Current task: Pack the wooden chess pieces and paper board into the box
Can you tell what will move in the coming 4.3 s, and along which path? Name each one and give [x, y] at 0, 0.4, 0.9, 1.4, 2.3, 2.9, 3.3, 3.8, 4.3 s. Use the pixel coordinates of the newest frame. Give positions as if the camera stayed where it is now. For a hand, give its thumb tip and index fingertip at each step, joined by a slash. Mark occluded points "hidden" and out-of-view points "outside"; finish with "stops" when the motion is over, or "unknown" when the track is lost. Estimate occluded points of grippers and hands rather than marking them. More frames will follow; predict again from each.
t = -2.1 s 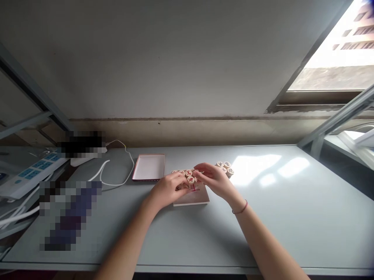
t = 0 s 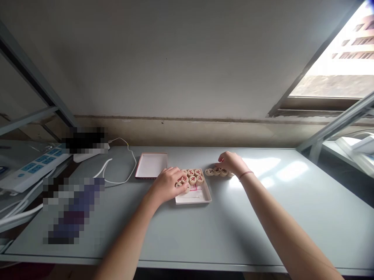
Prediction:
round wooden chess piece: [222, 164] [200, 174] [209, 174] [204, 177] [195, 186] stops
round wooden chess piece: [230, 166] [230, 166] [230, 166] [230, 166] [230, 166] [228, 164] [200, 175] [213, 169] [208, 175]
left hand: [186, 183]/[186, 182] [194, 182]/[195, 166] [195, 187]/[195, 188] [196, 190]/[196, 192] [185, 188]/[185, 187] [189, 182]/[188, 180] [198, 185]/[202, 173] [198, 190]/[202, 189] [202, 190]/[202, 190]
right hand: [217, 165]/[219, 163] [201, 168]/[199, 166] [207, 167]/[206, 171] [204, 177]/[201, 176] [202, 179]/[203, 179] [224, 161]/[226, 165] [199, 177]/[197, 178] [212, 166]/[211, 169] [206, 179]/[206, 176]

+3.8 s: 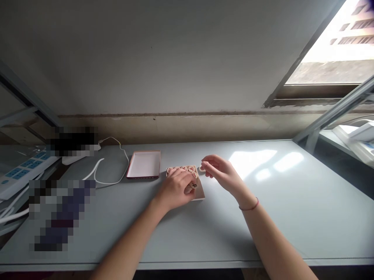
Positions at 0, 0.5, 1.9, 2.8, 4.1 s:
round wooden chess piece: [203, 166] [199, 173] hidden hidden [195, 183]
round wooden chess piece: hidden hidden [190, 173] [174, 196] hidden
left hand: [191, 188]/[194, 186] [195, 187]/[196, 187] [184, 182]/[188, 168] [175, 200]/[178, 198] [177, 200]/[181, 200]
right hand: [203, 163]/[203, 166] [198, 176]/[198, 173] [189, 175]/[187, 171] [190, 179]/[187, 175] [211, 167]/[207, 164]

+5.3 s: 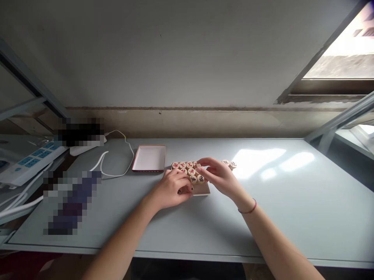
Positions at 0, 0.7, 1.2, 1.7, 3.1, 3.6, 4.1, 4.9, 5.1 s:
round wooden chess piece: [200, 169] [190, 185] [188, 187] [185, 189] stops
round wooden chess piece: [226, 163] [226, 163] [226, 163] [223, 165] [208, 177] [196, 186] hidden hidden hidden
round wooden chess piece: [233, 165] [233, 165] [233, 165] [233, 165] [233, 165] [233, 165] [229, 168] [197, 176] [201, 175]
left hand: [189, 194]/[189, 193] [190, 206]/[186, 190] [189, 188]/[187, 182] [188, 179]/[190, 177] [198, 201]/[200, 189] [196, 206]/[193, 181] [203, 203]/[202, 187] [199, 183]/[199, 173] [197, 181]/[197, 178]
right hand: [197, 169]/[197, 166] [192, 195]/[194, 190] [194, 183]/[192, 183] [220, 166]/[214, 163] [207, 181]/[202, 176] [196, 194]/[197, 193] [222, 167]/[225, 156] [196, 180]/[191, 175] [202, 170]/[197, 168]

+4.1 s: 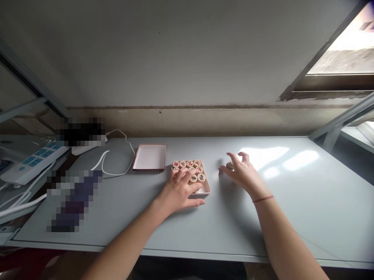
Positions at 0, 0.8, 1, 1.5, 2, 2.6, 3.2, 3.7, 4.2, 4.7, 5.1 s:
box lid with printed cover: [150, 157] [150, 157] [150, 157] [150, 157] [150, 157] [150, 157] [172, 138] [185, 165] [189, 178] [186, 166] [187, 166]
chess box tray: [191, 178] [191, 178] [191, 178] [191, 178] [191, 178] [191, 178] [191, 178] [191, 178] [189, 183] [186, 171] hidden
round wooden chess piece: [230, 166] [198, 175] [201, 174] [207, 169] [209, 174] [203, 187] [204, 187] hidden hidden hidden hidden
left hand: [204, 202]/[202, 186] [200, 182]/[200, 172] [197, 180]/[197, 177] [205, 189]/[204, 190] [206, 200]/[205, 186] [176, 167]/[176, 165] [165, 159]/[166, 154] [171, 167]/[172, 165] [172, 184]/[173, 182] [169, 169]/[171, 170] [161, 152]/[163, 157]
right hand: [223, 166]/[226, 155] [196, 179]/[191, 173] [202, 168]/[198, 167] [206, 163]/[203, 162] [206, 176]/[201, 174] [205, 188]/[204, 190] [205, 167]/[205, 156] [201, 163]/[198, 161] [203, 194]/[197, 178] [197, 179]/[193, 163] [208, 153]/[209, 158]

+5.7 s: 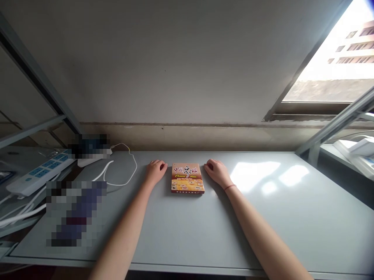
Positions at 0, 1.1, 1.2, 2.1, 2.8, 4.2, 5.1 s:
box lid with printed cover: [187, 178] [187, 178] [187, 178] [187, 178] [187, 178] [160, 176] [151, 175]
left hand: [165, 164]/[164, 168] [165, 165]/[165, 168] [165, 165]/[165, 168] [165, 165]/[165, 168] [167, 163]/[169, 164] [158, 165]/[158, 164] [176, 170]/[175, 169]
right hand: [207, 165]/[208, 169] [206, 165]/[208, 169] [206, 165]/[208, 169] [206, 165]/[209, 169] [206, 165]/[208, 170] [199, 172]/[197, 169] [200, 179]/[193, 173]

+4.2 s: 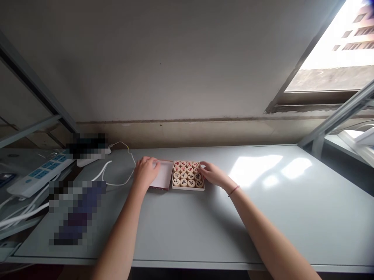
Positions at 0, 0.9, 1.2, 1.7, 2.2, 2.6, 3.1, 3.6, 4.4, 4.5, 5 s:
box lid with printed cover: [159, 174] [149, 173] stops
wooden chess piece with red character: [177, 164] hidden hidden [176, 170] [188, 161] [211, 160] [210, 161] [210, 161] hidden hidden hidden
wooden chess piece with red character: [196, 165] [196, 165] [196, 165] [196, 165] [196, 165] [196, 165] [195, 168] [195, 169] [201, 157] [210, 156] [209, 160]
left hand: [157, 163]/[156, 162] [175, 167]/[174, 166] [174, 169]/[173, 171] [175, 169]/[175, 171] [182, 164]/[181, 166] [173, 168]/[174, 170] [173, 169]/[172, 174] [174, 170]/[174, 173] [176, 165]/[177, 162] [171, 166]/[175, 163] [172, 166]/[174, 169]
right hand: [198, 168]/[197, 165] [199, 175]/[193, 170] [201, 178]/[193, 173] [199, 176]/[193, 171] [192, 166]/[189, 159] [209, 161]/[209, 154] [198, 165]/[196, 169] [197, 166]/[195, 169] [202, 160]/[201, 154] [210, 158]/[210, 151] [211, 162]/[210, 160]

